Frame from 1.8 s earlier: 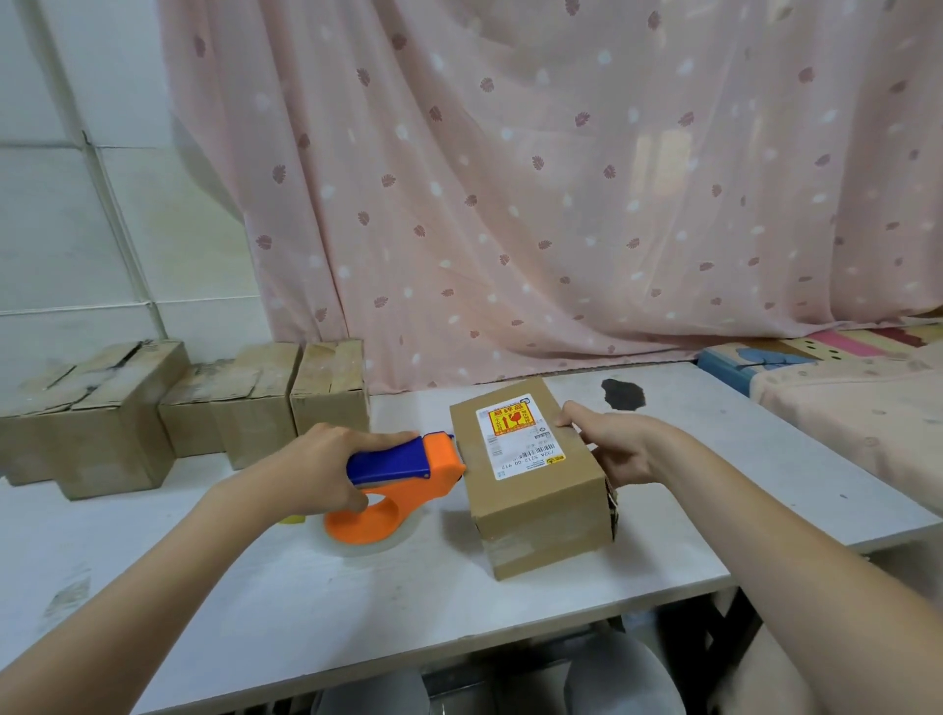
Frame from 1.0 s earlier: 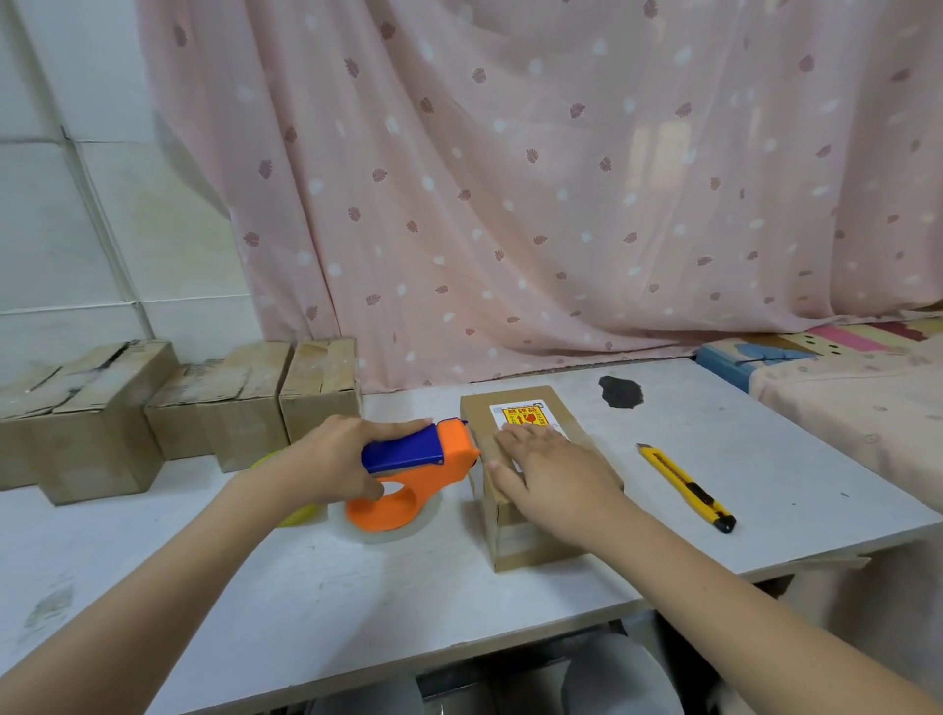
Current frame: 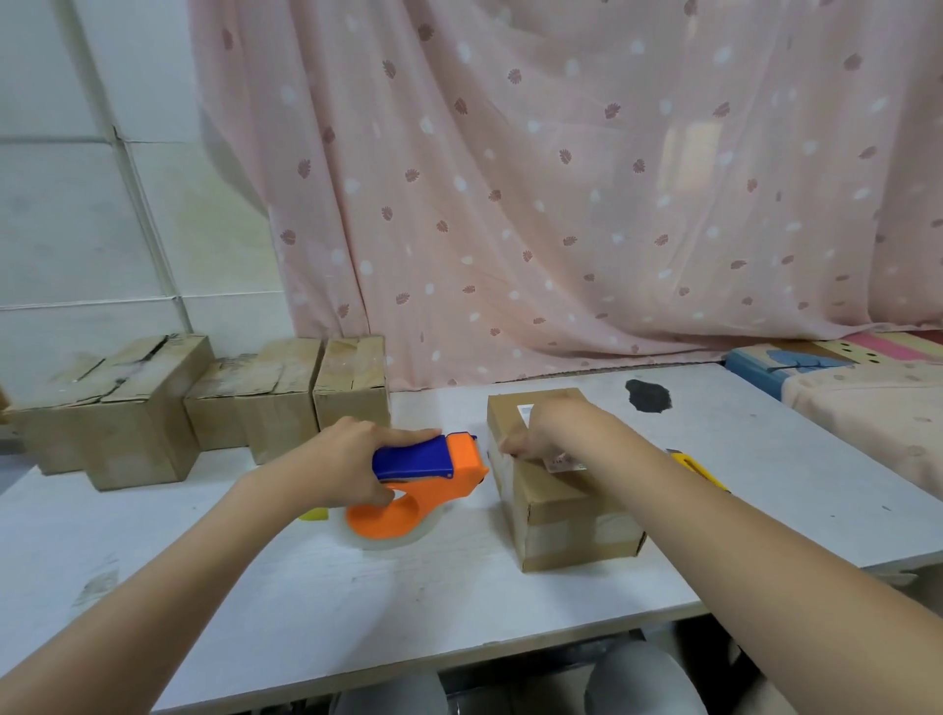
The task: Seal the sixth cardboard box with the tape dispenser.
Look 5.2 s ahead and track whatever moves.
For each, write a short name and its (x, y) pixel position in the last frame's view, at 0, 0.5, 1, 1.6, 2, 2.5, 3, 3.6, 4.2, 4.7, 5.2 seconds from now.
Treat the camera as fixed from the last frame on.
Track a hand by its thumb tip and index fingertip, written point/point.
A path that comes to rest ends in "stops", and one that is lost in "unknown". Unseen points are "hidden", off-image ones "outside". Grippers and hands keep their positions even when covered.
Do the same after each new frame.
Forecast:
orange and blue tape dispenser: (413, 486) (412, 485) (415, 468) (433, 472) (445, 477) (442, 471) (390, 493) (398, 494) (419, 470) (428, 490) (444, 483)
left hand: (400, 483)/(443, 417) (397, 485)/(440, 419) (388, 475)/(432, 401) (409, 480)/(455, 407) (424, 488)/(460, 409) (417, 484)/(459, 409) (376, 500)/(418, 435) (382, 495)/(429, 430) (389, 481)/(436, 409) (399, 493)/(458, 428) (424, 486)/(472, 419)
right hand: (490, 452)/(551, 449) (508, 454)/(538, 462) (523, 414)/(553, 402) (573, 416)/(575, 452) (579, 418)/(583, 408) (536, 440)/(531, 424) (535, 433)/(545, 456) (495, 435)/(532, 443) (529, 418)/(566, 420) (586, 429)/(586, 458) (536, 466)/(534, 454)

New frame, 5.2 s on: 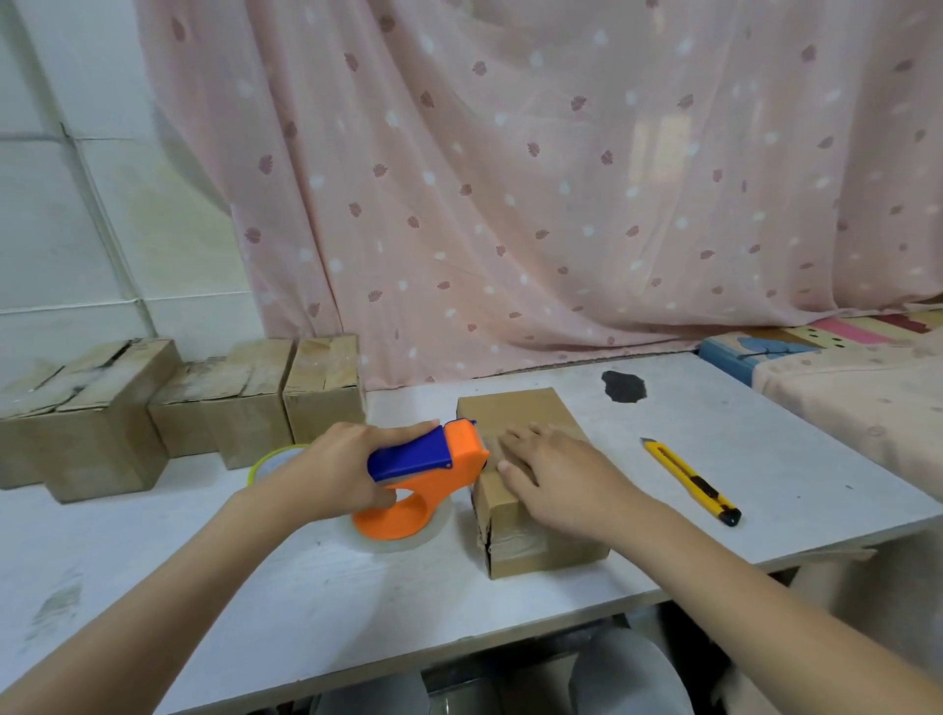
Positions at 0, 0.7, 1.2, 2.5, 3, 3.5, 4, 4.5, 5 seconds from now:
cardboard box with shipping label: (530, 484) (528, 483) (530, 482) (524, 470) (518, 480) stops
orange and blue tape dispenser: (417, 481) (367, 492) (370, 491) (392, 475) (407, 471) (409, 481) (403, 478) (360, 489) (366, 490)
left hand: (396, 485)/(443, 415) (346, 500)/(395, 434) (352, 497)/(398, 431) (373, 489)/(411, 417) (386, 486)/(423, 411) (401, 516)/(416, 418) (382, 514)/(411, 417) (325, 508)/(379, 424) (339, 501)/(390, 423)
right hand: (507, 460)/(507, 448) (506, 453)/(508, 453) (449, 456)/(530, 386) (527, 417)/(529, 433) (541, 417)/(536, 398) (473, 449)/(484, 433) (476, 448)/(486, 430) (484, 440)/(492, 447) (448, 443)/(499, 385)

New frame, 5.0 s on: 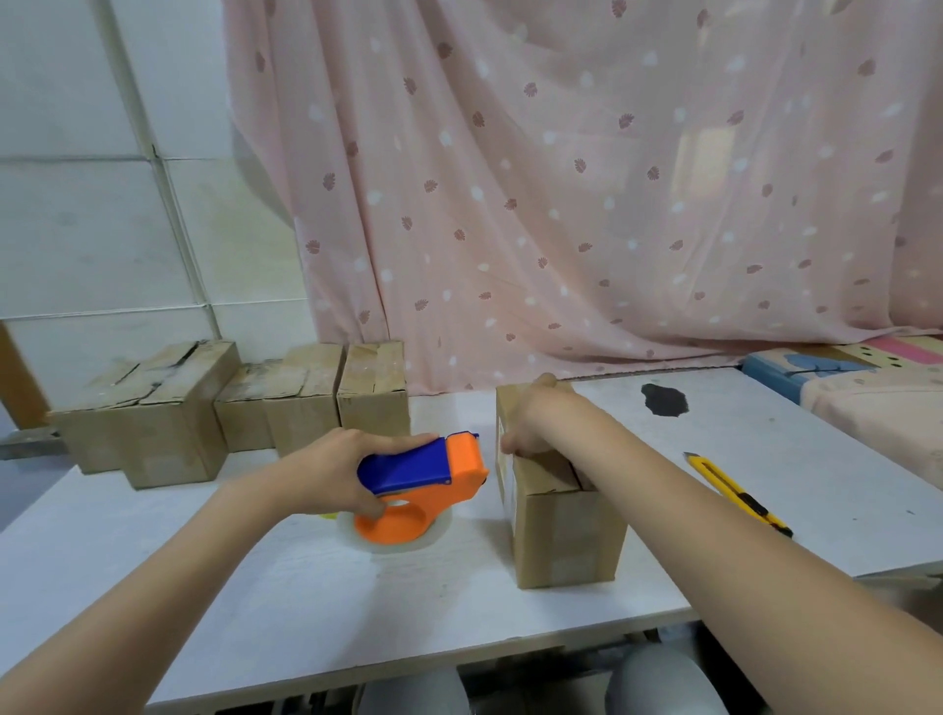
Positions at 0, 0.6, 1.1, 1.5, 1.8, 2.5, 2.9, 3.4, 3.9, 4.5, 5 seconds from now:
cardboard box with shipping label: (560, 489) (577, 479) (579, 486) (577, 490) (570, 488) (571, 491) (571, 495) (571, 478) (560, 482) stops
orange and blue tape dispenser: (418, 489) (420, 487) (441, 489) (452, 489) (451, 483) (420, 491) (419, 491) (408, 490) (440, 482) (448, 481) (398, 492)
left hand: (393, 499)/(442, 426) (394, 504)/(436, 428) (412, 497)/(466, 432) (428, 492)/(483, 428) (422, 496)/(473, 426) (401, 498)/(449, 431) (399, 497)/(449, 432) (378, 506)/(427, 431) (417, 502)/(456, 423) (427, 501)/(466, 424) (373, 509)/(417, 429)
right hand: (495, 449)/(543, 394) (561, 427)/(596, 422) (613, 438)/(601, 457) (578, 434)/(568, 423) (532, 465)/(530, 434) (511, 442)/(540, 417) (494, 461)/(551, 451) (547, 417)/(574, 432) (583, 423)/(559, 460) (527, 449)/(532, 428) (537, 440)/(531, 444)

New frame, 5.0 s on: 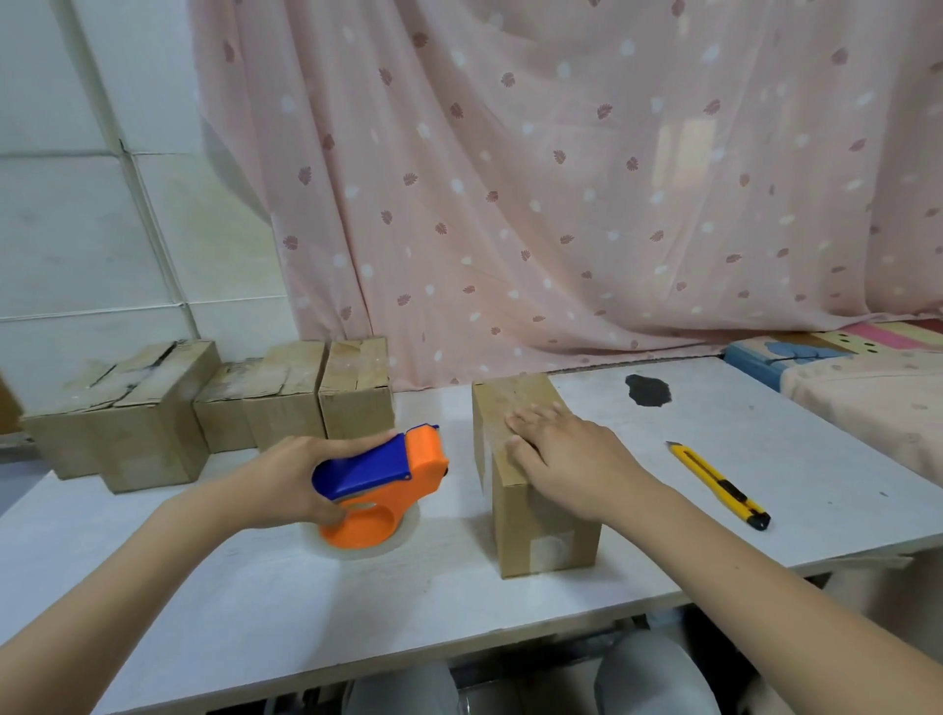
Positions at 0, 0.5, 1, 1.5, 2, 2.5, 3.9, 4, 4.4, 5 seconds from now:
cardboard box with shipping label: (536, 478) (539, 478) (548, 473) (555, 474) (544, 482) (544, 483) (537, 470) (536, 469) (551, 473) (557, 473)
orange and blue tape dispenser: (380, 488) (387, 489) (401, 478) (399, 487) (419, 485) (424, 479) (395, 489) (404, 481) (445, 469) (427, 468)
left hand: (355, 506)/(398, 425) (373, 498)/(416, 426) (383, 490)/(420, 412) (380, 498)/(421, 423) (394, 492)/(444, 422) (397, 492)/(440, 417) (360, 502)/(413, 425) (374, 498)/(424, 419) (419, 487)/(459, 411) (403, 483)/(444, 407)
right hand: (517, 433)/(513, 437) (477, 447)/(516, 437) (511, 428)/(547, 434) (567, 423)/(588, 444) (569, 434)/(572, 423) (517, 446)/(513, 421) (519, 410)/(554, 418) (534, 408)/(549, 428) (562, 408)/(559, 381) (531, 424)/(513, 398)

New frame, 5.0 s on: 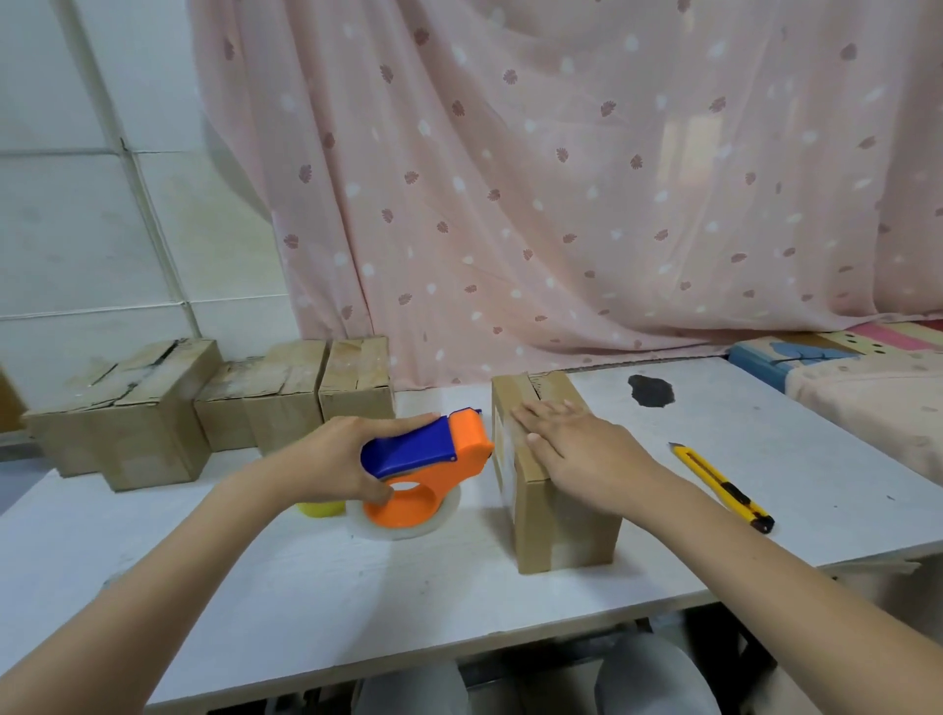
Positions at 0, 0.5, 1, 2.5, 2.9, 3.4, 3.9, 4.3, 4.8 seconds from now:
cardboard box with shipping label: (557, 475) (556, 478) (556, 478) (556, 478) (556, 478) (563, 472) (522, 383) (466, 351) (437, 372)
orange and blue tape dispenser: (424, 470) (329, 505) (342, 502) (395, 485) (406, 505) (412, 490) stops
left hand: (402, 484)/(443, 408) (290, 510)/(367, 438) (328, 459)/(415, 450) (367, 467)/(361, 464) (369, 494)/(370, 492) (542, 419)/(509, 454) (521, 370)/(512, 377) (465, 327)/(455, 336) (432, 359)/(403, 363)
right hand: (531, 426)/(513, 399) (532, 425)/(515, 402) (533, 425)/(515, 400) (532, 427)/(515, 404) (532, 431)/(517, 410) (548, 380)/(572, 400) (507, 326)/(531, 344) (439, 297)/(464, 308) (437, 329)/(444, 337)

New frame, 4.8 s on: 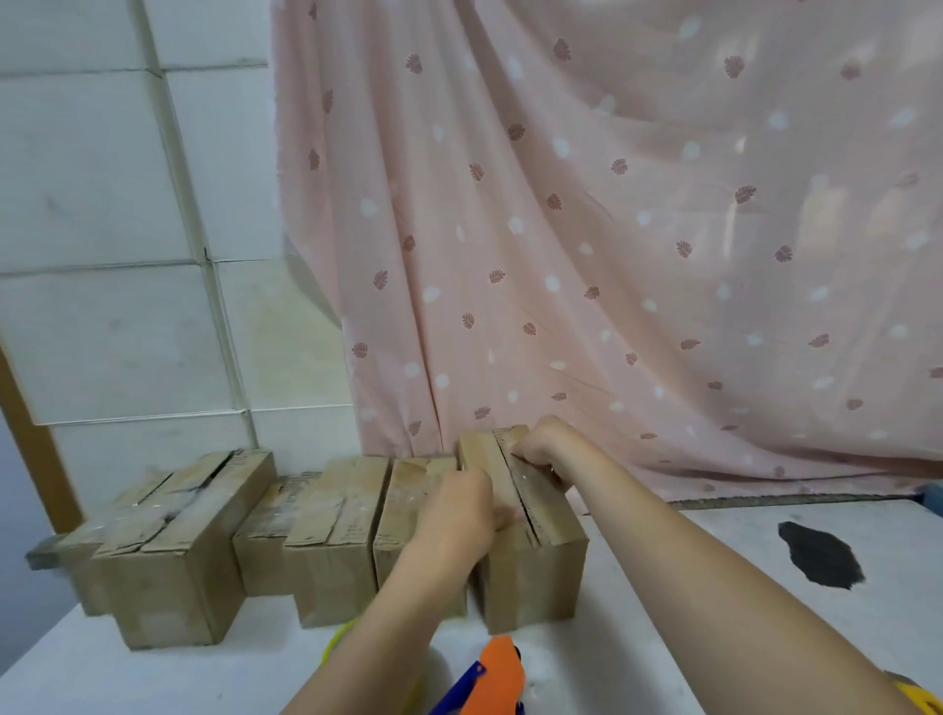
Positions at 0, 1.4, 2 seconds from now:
cardboard box with shipping label: (523, 531) (496, 516) (499, 534)
left hand: (516, 506)/(478, 511) (496, 509)/(468, 465) (504, 540)/(472, 472)
right hand: (520, 457)/(529, 466) (497, 443)/(512, 465) (510, 462)/(519, 483)

